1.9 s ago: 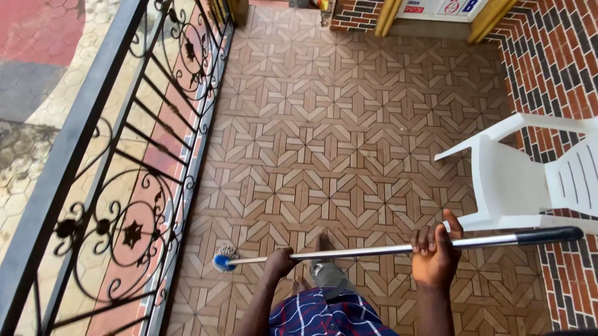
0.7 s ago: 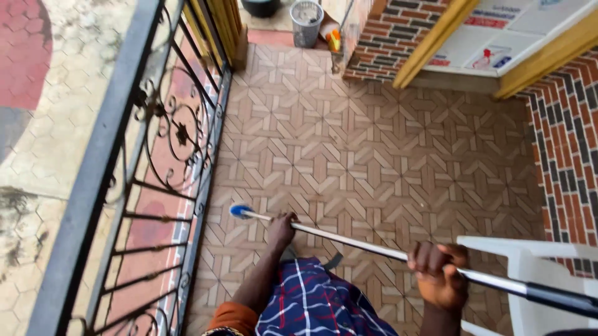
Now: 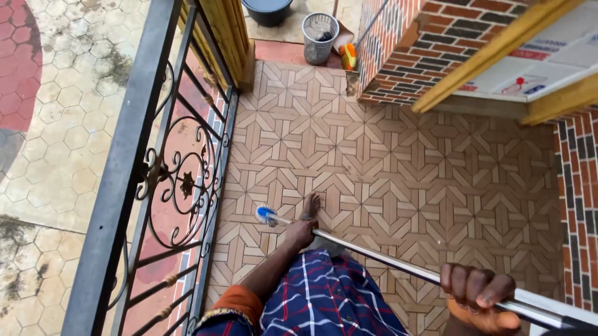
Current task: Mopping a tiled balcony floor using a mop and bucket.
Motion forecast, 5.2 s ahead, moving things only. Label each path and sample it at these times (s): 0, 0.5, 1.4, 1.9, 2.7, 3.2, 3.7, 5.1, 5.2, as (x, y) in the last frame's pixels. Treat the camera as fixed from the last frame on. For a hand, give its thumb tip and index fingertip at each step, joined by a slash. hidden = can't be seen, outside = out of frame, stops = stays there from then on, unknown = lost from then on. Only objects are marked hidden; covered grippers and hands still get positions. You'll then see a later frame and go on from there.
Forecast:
string mop with metal handle and blue head cap: (364, 251) (353, 126) (287, 39) (289, 37) (286, 49) (268, 51) (261, 45) outside outside
left hand: (313, 229)/(315, 226) (318, 123)/(313, 124) (308, 77)/(304, 76) (306, 76)/(303, 72) (304, 94)/(300, 92) (281, 91)/(279, 92) (266, 83)/(269, 82) (309, 30)/(303, 34) (306, 30)/(300, 33)
right hand: (516, 317)/(484, 301) (449, 129)/(448, 139) (313, 57)/(320, 57) (318, 51)/(324, 52) (322, 45)/(328, 52) (280, 66)/(289, 76) (265, 71)/(273, 69) outside outside

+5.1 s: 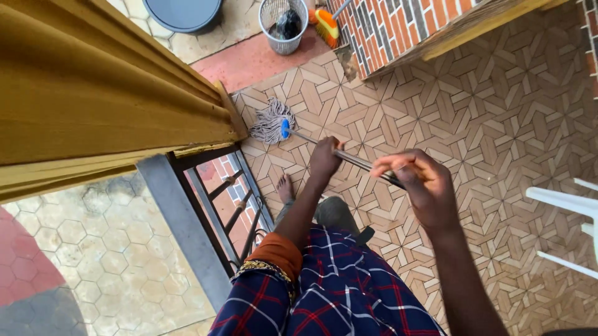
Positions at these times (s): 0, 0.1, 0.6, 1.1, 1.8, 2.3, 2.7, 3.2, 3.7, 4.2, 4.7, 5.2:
string mop with metal handle and blue head cap: (342, 155) (341, 148) (373, 110) (419, 64) (372, 83) (412, 65) (389, 74) (345, 102) (387, 92) (375, 87) (318, 97) (309, 115)
left hand: (345, 143)/(336, 145) (337, 137)/(329, 140) (362, 104)/(361, 106) (415, 71)/(398, 78) (353, 88)/(343, 93) (408, 73)/(397, 78) (375, 90)/(373, 89) (336, 111)/(329, 112) (388, 97)/(381, 98) (366, 98)/(365, 97) (317, 100)/(311, 104) (313, 122)/(309, 125)
right hand: (392, 165)/(385, 160) (399, 164)/(386, 178) (421, 137)/(435, 149) (560, 27)/(550, 57) (472, 40)/(475, 71) (489, 43)/(488, 73) (517, 18)/(514, 55) (443, 52)/(450, 84) (420, 90)/(429, 111) (501, 29)/(503, 63) (384, 29)/(395, 62) (336, 34)/(353, 66)

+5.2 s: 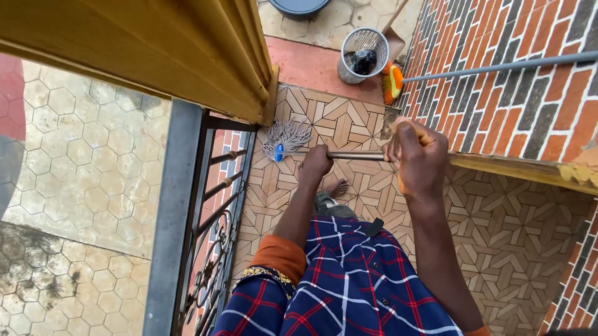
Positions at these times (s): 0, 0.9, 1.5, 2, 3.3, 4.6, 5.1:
string mop with metal handle and blue head cap: (335, 155) (400, 221) (374, 233) (410, 241) (378, 193) (451, 231) (429, 205)
left hand: (332, 157)/(327, 157) (396, 204)/(389, 202) (355, 212)/(354, 209) (394, 220)/(387, 217) (357, 184)/(355, 182) (431, 214)/(426, 210) (415, 188)/(411, 183)
right hand: (402, 121)/(399, 153) (457, 278)/(444, 288) (464, 282)/(456, 302) (497, 307)/(487, 331) (474, 241)/(465, 261) (524, 324)/(502, 323) (456, 270)/(449, 275)

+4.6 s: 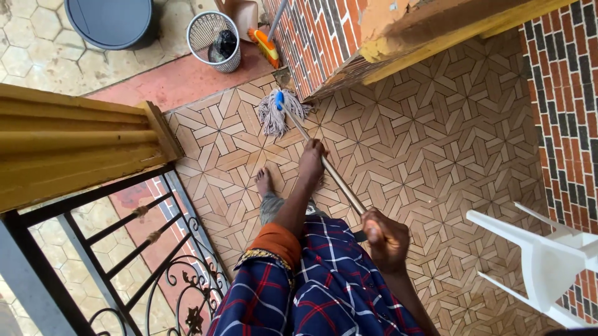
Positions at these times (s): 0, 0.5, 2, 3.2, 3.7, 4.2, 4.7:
string mop with metal handle and blue head cap: (326, 164) (293, 153) (273, 173) (311, 146) (333, 187) (308, 183) (254, 166)
left hand: (329, 151)/(323, 151) (301, 137)/(296, 135) (272, 165)/(271, 162) (320, 136)/(317, 134) (338, 184)/(331, 180) (308, 176)/(308, 174) (256, 157)/(256, 155)
right hand: (373, 229)/(372, 234) (292, 215)/(301, 220) (341, 189)/(342, 213) (332, 169)/(332, 189) (411, 187)/(410, 215) (393, 233)/(381, 253) (317, 170)/(316, 189)

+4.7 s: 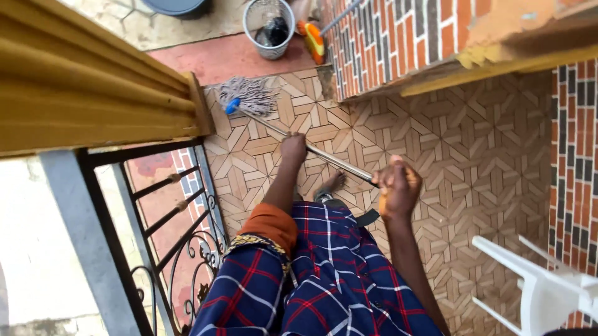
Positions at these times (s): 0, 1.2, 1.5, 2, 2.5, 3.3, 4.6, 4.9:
string mop with metal handle and blue head cap: (312, 149) (366, 163) (340, 155) (278, 186) (276, 214) (230, 244) (227, 223) (237, 233)
left hand: (302, 143)/(302, 141) (362, 164)/(361, 159) (340, 155)/(340, 151) (280, 175)/(279, 173) (281, 191)/(273, 195) (246, 210)/(245, 215) (248, 196)/(245, 196) (257, 214)/(253, 213)
right hand: (400, 159)/(395, 177) (467, 185)/(458, 215) (446, 142)/(445, 172) (342, 166)/(347, 184) (311, 213)/(321, 237) (218, 267)/(233, 285) (217, 223)/(232, 249) (229, 212)/(242, 235)

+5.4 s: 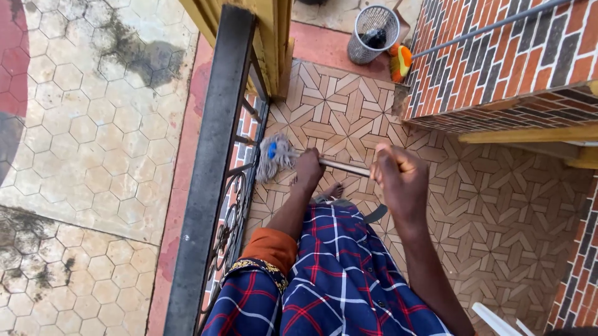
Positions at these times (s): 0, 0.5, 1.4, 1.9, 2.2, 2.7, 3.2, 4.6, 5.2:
string mop with metal handle and blue head cap: (327, 162) (318, 148) (338, 206) (354, 205) (364, 211) (363, 226) (384, 223) (372, 185) (396, 176)
left hand: (322, 155)/(317, 156) (323, 138)/(315, 139) (331, 184)/(325, 187) (350, 181)/(344, 177) (357, 187)/(347, 189) (346, 209)/(341, 207) (375, 201)/(370, 198) (361, 179)/(366, 176) (391, 177)/(381, 172)
right hand: (382, 147)/(379, 174) (350, 157)/(347, 173) (385, 221)/(391, 245) (386, 258)/(390, 265) (433, 230)/(436, 256) (446, 236)/(447, 258) (418, 284)/(427, 298) (417, 220)/(419, 246) (461, 215)/(453, 236)

